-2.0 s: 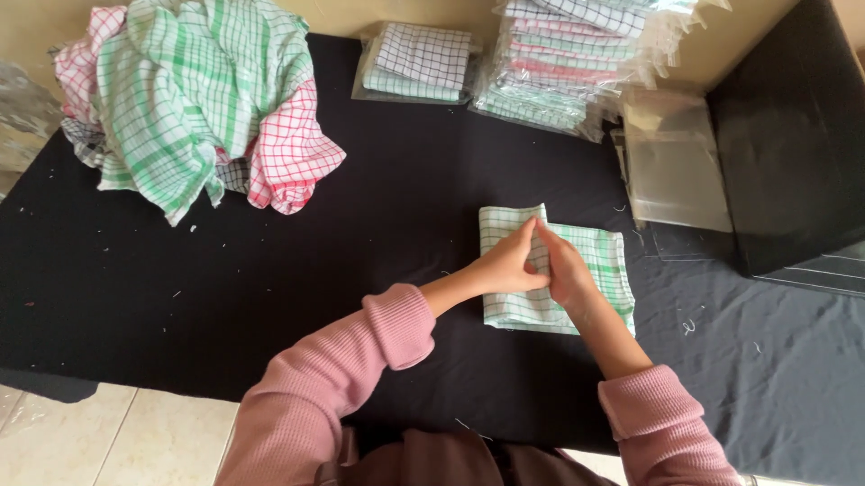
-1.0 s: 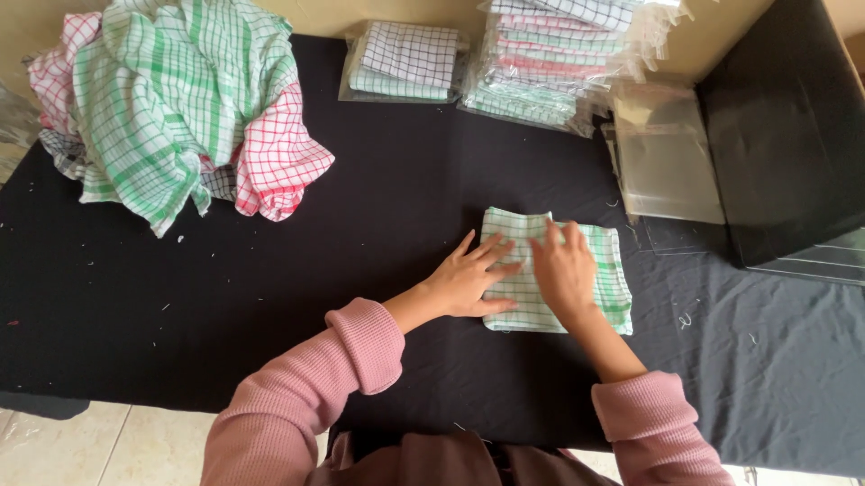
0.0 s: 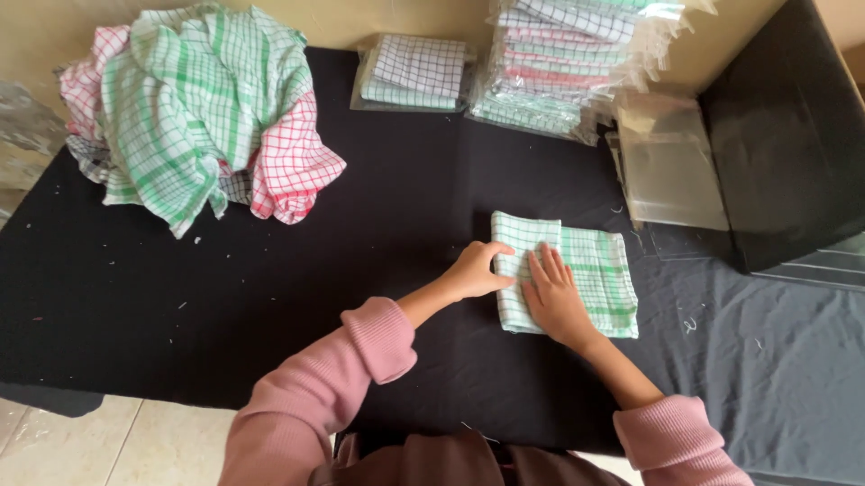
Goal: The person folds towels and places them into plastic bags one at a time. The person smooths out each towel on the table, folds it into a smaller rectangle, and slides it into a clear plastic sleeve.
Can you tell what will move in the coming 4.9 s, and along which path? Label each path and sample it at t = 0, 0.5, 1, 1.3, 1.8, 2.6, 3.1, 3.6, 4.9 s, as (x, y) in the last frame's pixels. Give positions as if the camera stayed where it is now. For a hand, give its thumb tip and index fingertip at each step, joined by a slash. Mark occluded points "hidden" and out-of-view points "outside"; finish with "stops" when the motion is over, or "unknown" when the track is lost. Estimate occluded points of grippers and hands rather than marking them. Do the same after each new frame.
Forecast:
green and white checked towel: (565, 277) (514, 270) (535, 278) (537, 275) (530, 277) (506, 249) (499, 250) (492, 251) (492, 251)
clear plastic bag: (670, 162) (670, 162) (670, 162) (670, 162) (670, 162) (670, 162) (670, 162) (670, 162) (620, 154)
left hand: (515, 282)/(514, 251) (513, 268)/(509, 225) (531, 309)/(536, 268) (542, 318)/(539, 279) (540, 369)/(565, 327) (465, 240)/(455, 220) (472, 259)/(455, 223) (414, 215)/(401, 199) (448, 212)/(447, 213)
right hand: (523, 285)/(529, 254) (534, 230)/(511, 228) (546, 257)/(559, 237) (562, 252)/(580, 217) (522, 244)/(513, 223) (558, 228)/(555, 237) (541, 247)/(561, 243) (654, 235)/(658, 237) (601, 202)/(601, 199)

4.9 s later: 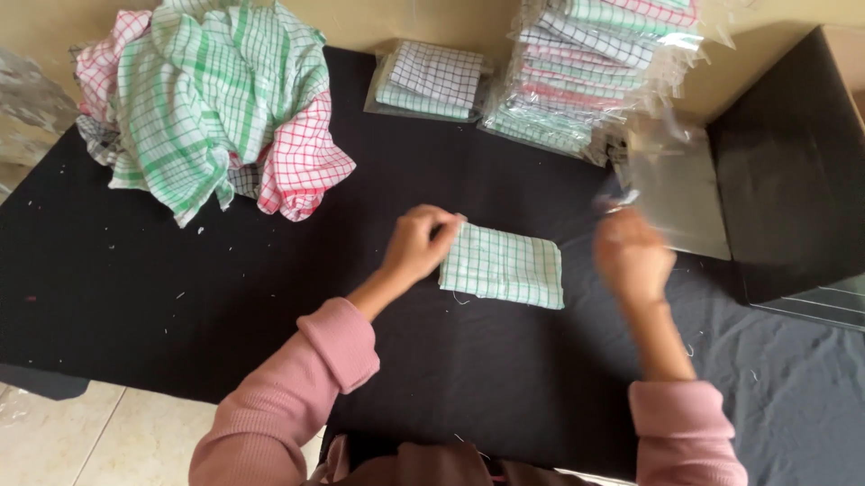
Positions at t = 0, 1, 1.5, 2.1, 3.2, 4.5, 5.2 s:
green and white checked towel: (501, 266) (501, 266) (501, 266) (501, 266) (501, 266) (524, 249) (522, 234)
clear plastic bag: (635, 175) (478, 288) (495, 203) (463, 241) (451, 323) (444, 260) (448, 254)
left hand: (459, 221)/(458, 222) (467, 264)/(465, 249) (476, 249)/(469, 255) (474, 243)/(463, 233) (458, 281)/(469, 256) (431, 219)/(440, 215) (430, 221)/(438, 218)
right hand: (613, 221)/(613, 219) (499, 247)/(530, 192) (532, 238)/(527, 210) (509, 242)/(509, 222) (498, 267)/(485, 246) (544, 253)/(575, 289) (527, 236)/(537, 248)

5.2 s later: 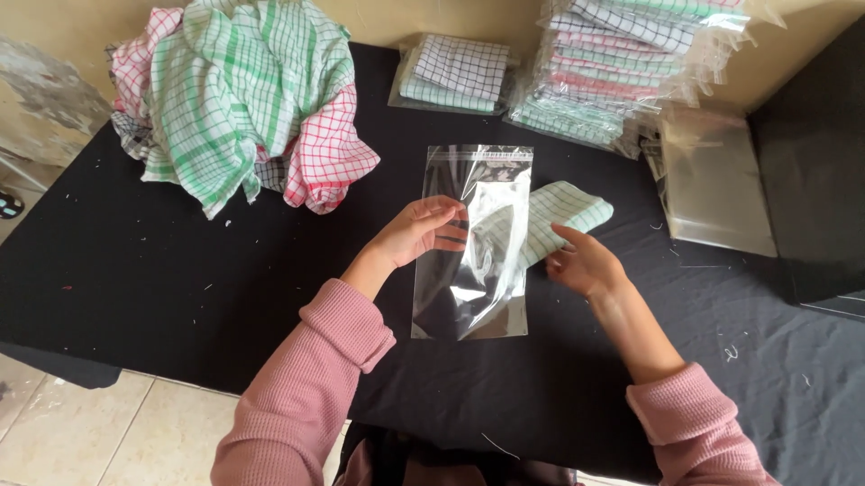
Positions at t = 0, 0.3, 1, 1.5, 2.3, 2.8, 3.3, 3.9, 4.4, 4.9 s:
green and white checked towel: (547, 225) (547, 221) (655, 167) (578, 199) (556, 187) (574, 184) (526, 225) (528, 214) (525, 212) (535, 197)
clear plastic bag: (472, 243) (480, 248) (462, 249) (474, 304) (499, 315) (489, 322) (479, 312) (495, 295) (493, 297) (490, 303)
left hand: (453, 211)/(461, 208) (457, 215)/(466, 211) (456, 216)/(471, 207) (478, 261)/(480, 252) (494, 285)/(509, 244) (484, 284)/(503, 239) (487, 250)/(490, 237) (489, 232)/(494, 214) (494, 246)/(493, 217) (491, 248)/(509, 218)
right hand: (552, 227)/(562, 242) (554, 213)/(544, 233) (660, 198)/(648, 165) (574, 213)/(576, 194) (534, 241)/(541, 203) (527, 238)/(542, 210) (513, 259)/(512, 230) (508, 246)/(547, 237) (533, 255)/(546, 219) (546, 199)/(545, 179)

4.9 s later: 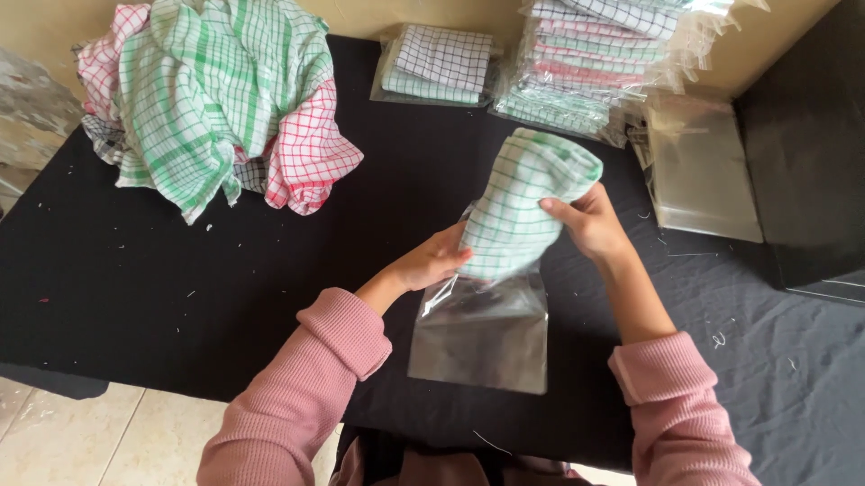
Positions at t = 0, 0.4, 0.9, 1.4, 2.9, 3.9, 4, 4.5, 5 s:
green and white checked towel: (523, 203) (509, 209) (507, 208) (480, 208) (475, 264) (487, 254) (488, 255) (488, 250) (499, 214)
clear plastic bag: (481, 308) (496, 301) (494, 299) (484, 292) (476, 276) (498, 229) (501, 232) (495, 237) (505, 216)
left hand: (481, 251)/(499, 219) (479, 249)/(495, 225) (480, 250)/(494, 228) (470, 220)/(473, 204) (471, 254)/(480, 211) (472, 208)/(471, 202) (478, 209)/(478, 195) (457, 207)/(445, 191) (463, 221)/(452, 210)
right hand: (536, 200)/(534, 180) (518, 215)/(528, 169) (518, 187)/(536, 170) (530, 277)/(537, 222) (518, 221)/(526, 217) (522, 228)/(522, 212) (517, 229)/(522, 218) (499, 268)/(511, 239) (555, 223)/(539, 219)

